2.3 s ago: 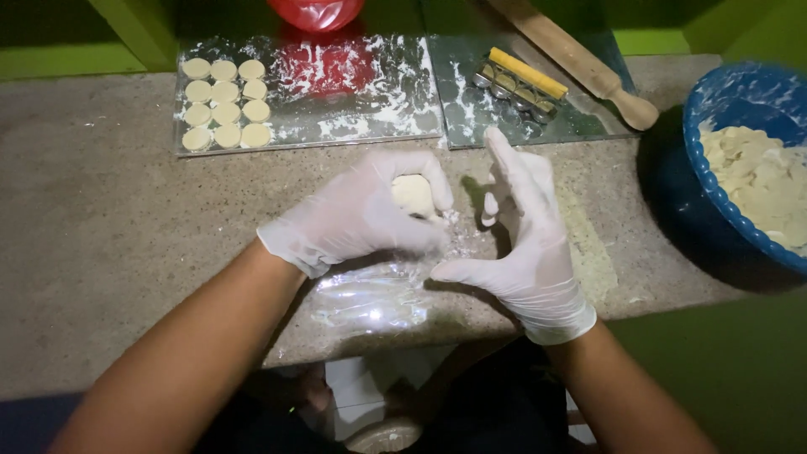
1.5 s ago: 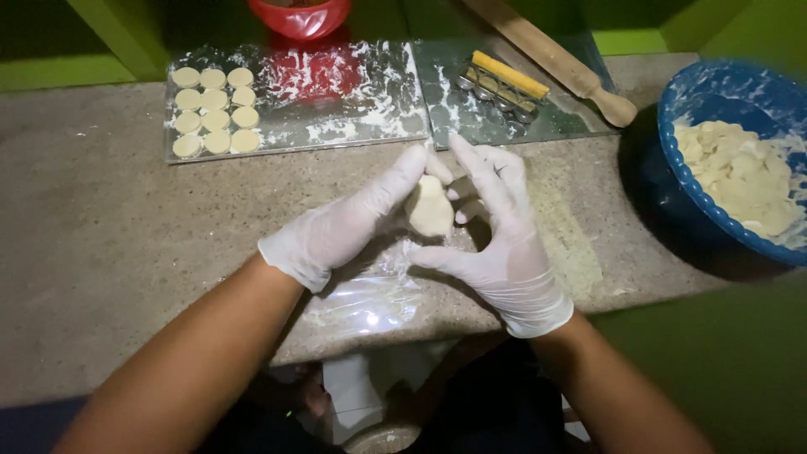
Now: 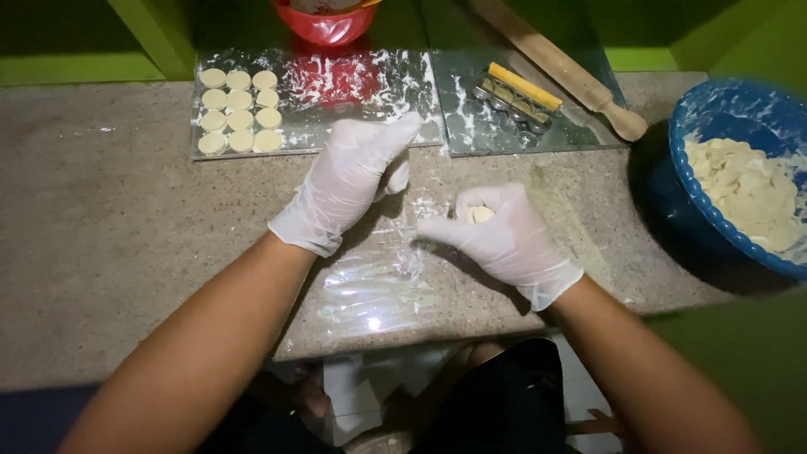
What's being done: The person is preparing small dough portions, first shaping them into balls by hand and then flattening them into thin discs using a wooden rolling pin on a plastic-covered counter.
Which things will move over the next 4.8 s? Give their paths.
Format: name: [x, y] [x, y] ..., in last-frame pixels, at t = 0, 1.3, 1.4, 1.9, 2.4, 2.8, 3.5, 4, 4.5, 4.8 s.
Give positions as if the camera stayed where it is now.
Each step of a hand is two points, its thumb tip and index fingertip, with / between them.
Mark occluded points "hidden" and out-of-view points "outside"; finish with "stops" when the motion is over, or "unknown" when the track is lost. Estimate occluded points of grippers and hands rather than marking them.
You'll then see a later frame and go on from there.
pale dough lump: [478, 216] [494, 206] [490, 206] [489, 221] [491, 218] [463, 200] [486, 213] [486, 235] [446, 215] [454, 227]
left hand: [429, 119]/[409, 183] [430, 121]/[411, 196] [428, 120]/[411, 198] [427, 121]/[410, 200] stops
right hand: [419, 232]/[453, 244] [450, 213]/[453, 154] [450, 211]/[443, 151] [430, 226]/[468, 244] [446, 215]/[463, 225] [439, 211]/[437, 185] [446, 205]/[429, 189] [438, 211]/[478, 257] [425, 218]/[419, 204] [424, 229]/[427, 234]

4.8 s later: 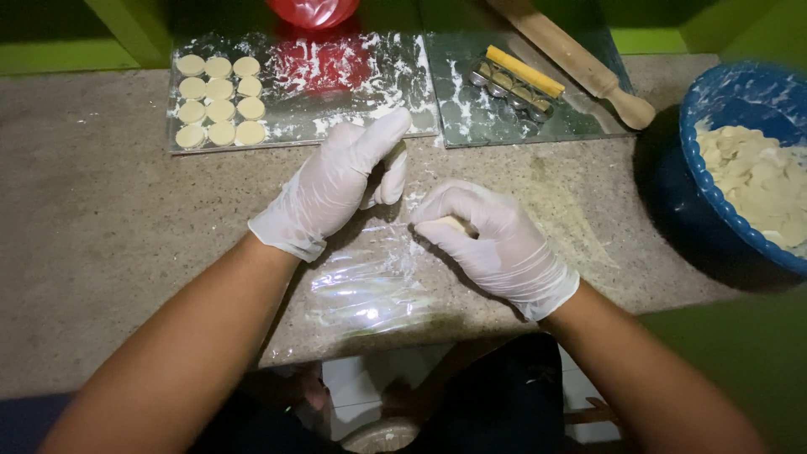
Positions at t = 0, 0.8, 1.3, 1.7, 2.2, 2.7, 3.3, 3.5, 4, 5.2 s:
pale dough lump: [448, 224] [476, 216] [458, 215] [443, 214] [473, 216] [473, 217] [466, 188] [458, 189] [454, 208] [450, 168]
left hand: [419, 112]/[399, 201] [422, 111]/[406, 196] [431, 114]/[407, 206] [425, 114]/[402, 201] [428, 114]/[405, 200] [427, 111]/[405, 200] [444, 144]/[420, 201] [446, 166]/[421, 198] [456, 214]/[433, 220] [444, 168]/[441, 159]
right hand: [415, 226]/[418, 232] [434, 204]/[414, 177] [436, 204]/[470, 256] [407, 238]/[418, 186] [439, 208]/[426, 188] [416, 233]/[428, 210] [448, 200]/[453, 172] [430, 212]/[437, 162] [424, 214]/[428, 148] [421, 197]/[445, 145]

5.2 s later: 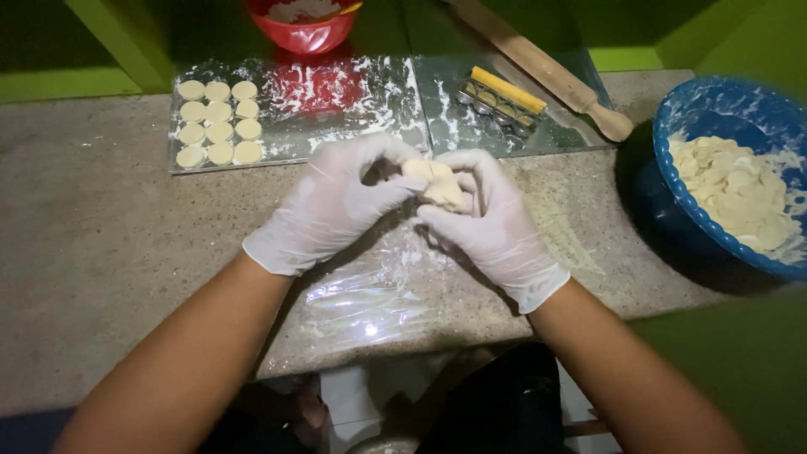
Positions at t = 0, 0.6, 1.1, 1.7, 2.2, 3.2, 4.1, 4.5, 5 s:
pale dough lump: [436, 184] [443, 180] [427, 202] [438, 198] [429, 193] [423, 207] [422, 210] [425, 196] [426, 199]
left hand: [430, 185]/[427, 176] [422, 173]/[429, 158] [425, 180]/[436, 167] [430, 194]/[435, 166] [418, 187]/[416, 182] [412, 214]/[414, 198] [434, 208]/[430, 228] [418, 207]/[413, 218] [418, 222]/[425, 222]
right hand: [410, 212]/[432, 163] [435, 190]/[430, 158] [417, 230]/[419, 163] [410, 210]/[406, 174] [415, 205]/[415, 183] [423, 213]/[423, 178] [421, 208]/[413, 183] [417, 206]/[418, 173] [425, 213]/[425, 175]

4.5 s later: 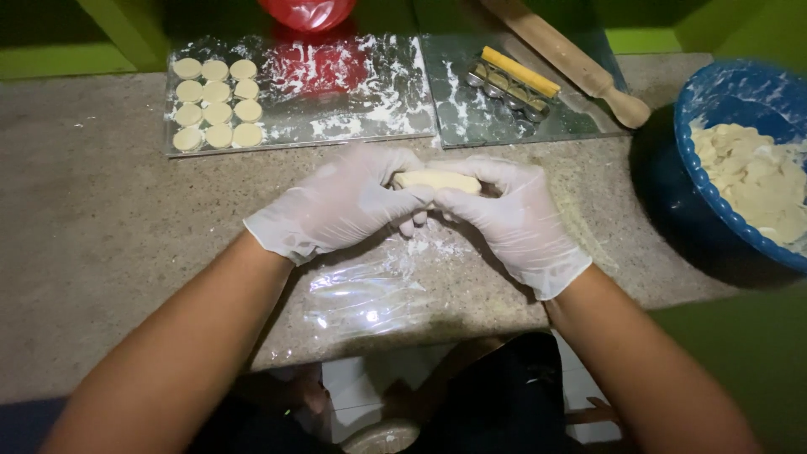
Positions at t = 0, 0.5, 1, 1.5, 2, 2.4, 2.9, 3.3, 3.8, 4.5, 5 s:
pale dough lump: [436, 183] [437, 186] [431, 198] [427, 200] [429, 205] [427, 196] [440, 181] [448, 175] [411, 193] [439, 197] [438, 183]
left hand: [429, 194]/[422, 205] [429, 210]/[435, 211] [438, 226]/[425, 242] [432, 220]/[409, 247] [430, 236]/[410, 254] [434, 221]/[412, 244] [438, 209]/[426, 240] [442, 207]/[433, 231] [444, 205]/[442, 246] [454, 218]/[451, 249] [447, 180]/[443, 243]
right hand: [428, 193]/[428, 159] [436, 201]/[435, 161] [436, 209]/[431, 177] [440, 206]/[430, 178] [441, 192]/[428, 179] [434, 210]/[429, 180] [444, 205]/[440, 171] [449, 182]/[436, 180] [435, 202]/[416, 161] [426, 211]/[418, 184] [438, 210]/[429, 142]

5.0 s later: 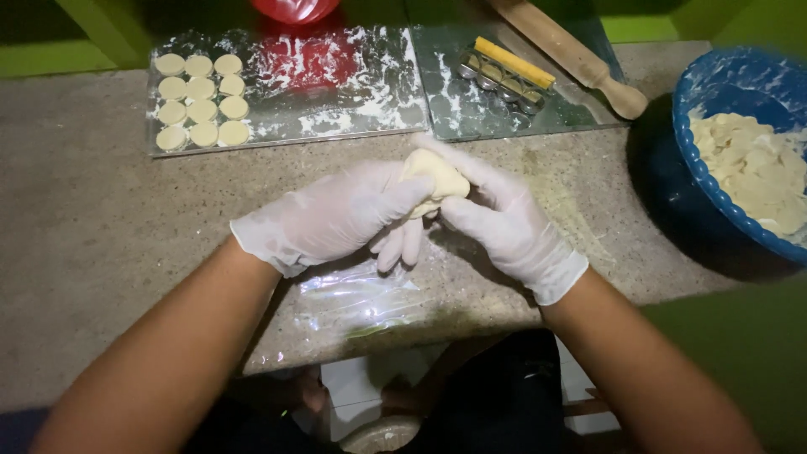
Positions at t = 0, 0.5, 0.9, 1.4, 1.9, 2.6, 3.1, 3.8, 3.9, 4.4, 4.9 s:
pale dough lump: [432, 180] [435, 190] [436, 191] [434, 203] [432, 184] [462, 208] [498, 176] [471, 191] [491, 189] [482, 194] [474, 202]
left hand: [441, 178]/[439, 242] [427, 203]/[474, 208] [429, 189]/[418, 232] [432, 172]/[439, 237] [440, 207]/[461, 192] [460, 232]/[482, 177] [406, 120]/[432, 121] [399, 117]/[429, 129] [400, 116]/[433, 127] [392, 106]/[428, 124] [394, 107]/[431, 128]
right hand: [433, 207]/[423, 137] [428, 208]/[416, 166] [424, 226]/[420, 153] [425, 212]/[411, 155] [429, 205]/[427, 152] [410, 237]/[424, 137] [429, 214]/[454, 139] [450, 239]/[428, 188] [449, 219]/[445, 195] [433, 212]/[416, 181] [429, 227]/[406, 157]

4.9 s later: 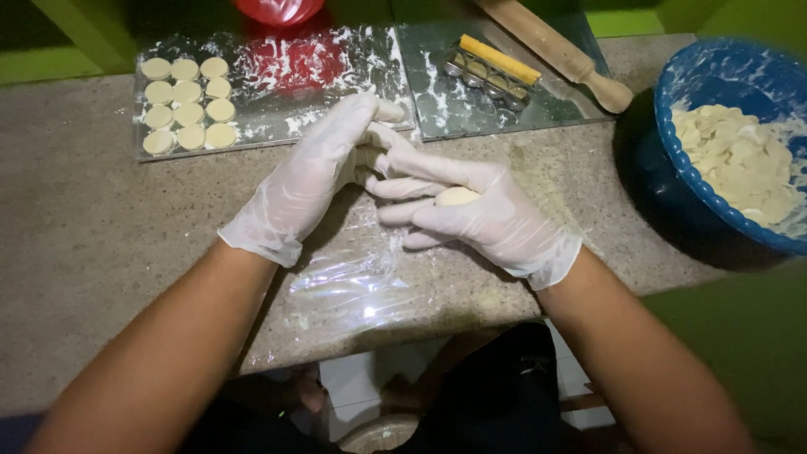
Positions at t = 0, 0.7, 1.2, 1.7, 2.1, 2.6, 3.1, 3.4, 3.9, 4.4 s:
pale dough lump: [456, 197] [449, 193] [404, 154] [345, 149] [367, 162] [395, 180] [403, 177] [390, 177] [373, 167] [356, 156]
left hand: [371, 103]/[411, 124] [443, 201]/[426, 173] [415, 191]/[440, 146] [411, 175]/[398, 126] [397, 150]/[361, 197] [406, 140]/[430, 169] [443, 207]/[455, 180] [438, 221]/[438, 177] [386, 133]/[336, 173] [416, 162]/[390, 198]
right hand: [412, 222]/[389, 154] [504, 128]/[416, 161] [514, 132]/[417, 109] [500, 119]/[453, 112] [493, 121]/[444, 122] [401, 195]/[411, 149] [400, 186]/[423, 131] [370, 231]/[405, 112] [386, 241]/[409, 116] [404, 242]/[428, 102]

